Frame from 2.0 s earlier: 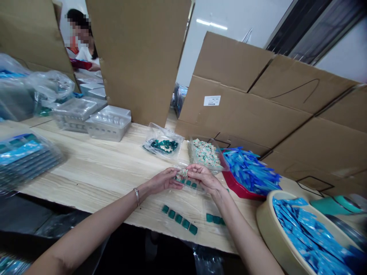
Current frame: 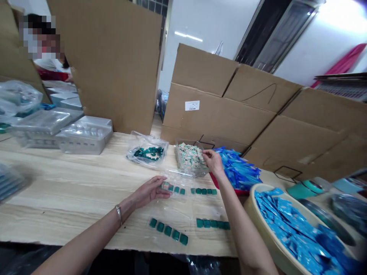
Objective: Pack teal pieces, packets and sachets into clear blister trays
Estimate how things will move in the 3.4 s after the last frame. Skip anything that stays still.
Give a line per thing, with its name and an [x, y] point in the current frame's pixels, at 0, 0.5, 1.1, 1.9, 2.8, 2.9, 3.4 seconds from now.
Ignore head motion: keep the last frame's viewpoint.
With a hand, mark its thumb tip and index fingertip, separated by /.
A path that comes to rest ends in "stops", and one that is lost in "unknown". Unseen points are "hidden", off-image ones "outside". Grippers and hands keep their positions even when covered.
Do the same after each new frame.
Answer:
right hand: [200, 154]/[199, 153] [167, 186]/[164, 183] [171, 188]/[167, 191] [166, 188]/[165, 189] [199, 166]/[200, 169] [199, 165]/[200, 169] [201, 159]/[200, 162]

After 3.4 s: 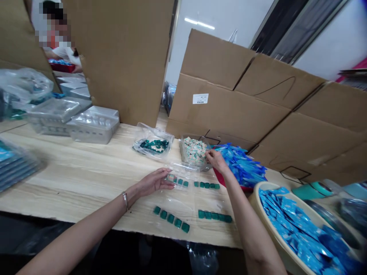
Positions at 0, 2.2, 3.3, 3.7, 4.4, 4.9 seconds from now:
light blue sachet: hidden [290, 210] [176, 202] [173, 201] [186, 183] [186, 184]
right hand: [206, 154]/[205, 157] [285, 207]/[286, 216] [218, 159]/[214, 163] [172, 204]/[177, 198] [192, 184]/[188, 182] unknown

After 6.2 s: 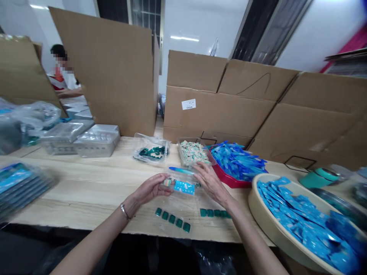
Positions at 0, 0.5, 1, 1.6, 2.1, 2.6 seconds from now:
clear blister tray: [181, 182] [108, 216] [128, 229] [133, 232] [132, 228] [136, 225]
small white and teal packet: [167, 182] [83, 241] [102, 255] [101, 264] [103, 257] [104, 253]
clear tray with five teal pieces: [172, 219] [171, 218] [169, 205] [129, 220] [131, 213] [135, 210]
light blue sachet: [185, 187] [114, 221] [131, 236] [134, 239] [133, 235] [133, 235]
blue and teal pen: [182, 170] [99, 208] [111, 224] hidden hidden hidden
left hand: [164, 178]/[170, 176] [83, 238]/[90, 226] [97, 251]/[104, 238] [98, 244]/[111, 239] [88, 247]/[111, 238] [99, 251]/[106, 238]
right hand: [197, 175]/[192, 168] [172, 250]/[165, 215] [172, 215]/[166, 204] [128, 221]/[130, 211] [132, 206]/[129, 202] [136, 203]/[133, 199]

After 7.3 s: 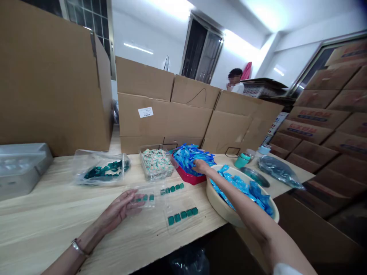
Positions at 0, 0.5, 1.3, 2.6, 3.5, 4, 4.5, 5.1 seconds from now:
clear blister tray: [146, 196] [147, 197] [155, 199] [143, 189] [134, 203] [140, 199] stops
blue and teal pen: hidden [195, 163] [155, 190] [142, 179] [140, 189] [144, 187] stops
light blue sachet: hidden hidden hidden [147, 193] [137, 209] [143, 204] stops
left hand: [135, 195]/[138, 191] [134, 194]/[139, 190] [137, 198]/[143, 193] [125, 189]/[131, 184] [121, 193]/[127, 189] [125, 192]/[130, 188] stops
right hand: [193, 166]/[194, 165] [193, 160]/[193, 161] [175, 184]/[171, 180] [166, 172]/[163, 172] [161, 163]/[158, 162] [153, 164]/[151, 164] [158, 165]/[156, 168] [154, 167]/[153, 168]

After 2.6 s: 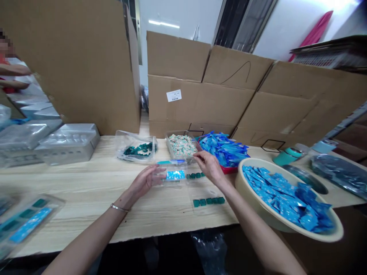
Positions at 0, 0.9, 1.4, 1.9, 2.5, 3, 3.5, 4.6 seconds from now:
clear blister tray: [171, 171] [164, 182] [169, 180] [169, 177] [169, 178] [169, 179] hidden [170, 180]
blue and teal pen: [171, 162] [169, 171] [172, 169] [171, 167] [171, 168] [172, 169] hidden [173, 170]
light blue sachet: [175, 176] [167, 188] [172, 185] [172, 182] [172, 183] [173, 184] hidden [173, 185]
right hand: [195, 159]/[191, 158] [187, 149]/[184, 148] [180, 149]/[177, 149] [184, 151]/[182, 153] [180, 153]/[180, 153] [180, 153]/[180, 153] [181, 157]/[180, 155] [180, 152]/[180, 150]

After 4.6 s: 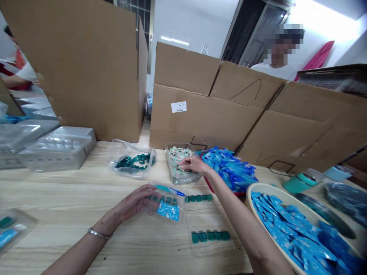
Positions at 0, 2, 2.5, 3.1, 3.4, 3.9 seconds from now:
clear blister tray: [165, 204] [166, 203] [166, 203] [166, 204] [167, 199] [163, 197]
blue and teal pen: [170, 191] [171, 190] [170, 190] [170, 191] [164, 187] [168, 186]
small white and teal packet: hidden hidden hidden [180, 161] [168, 185] [149, 202]
right hand: [180, 168]/[180, 166] [180, 164]/[178, 163] [180, 164]/[178, 159] [182, 164]/[180, 164] [170, 185]/[168, 181] [155, 200]/[150, 204]

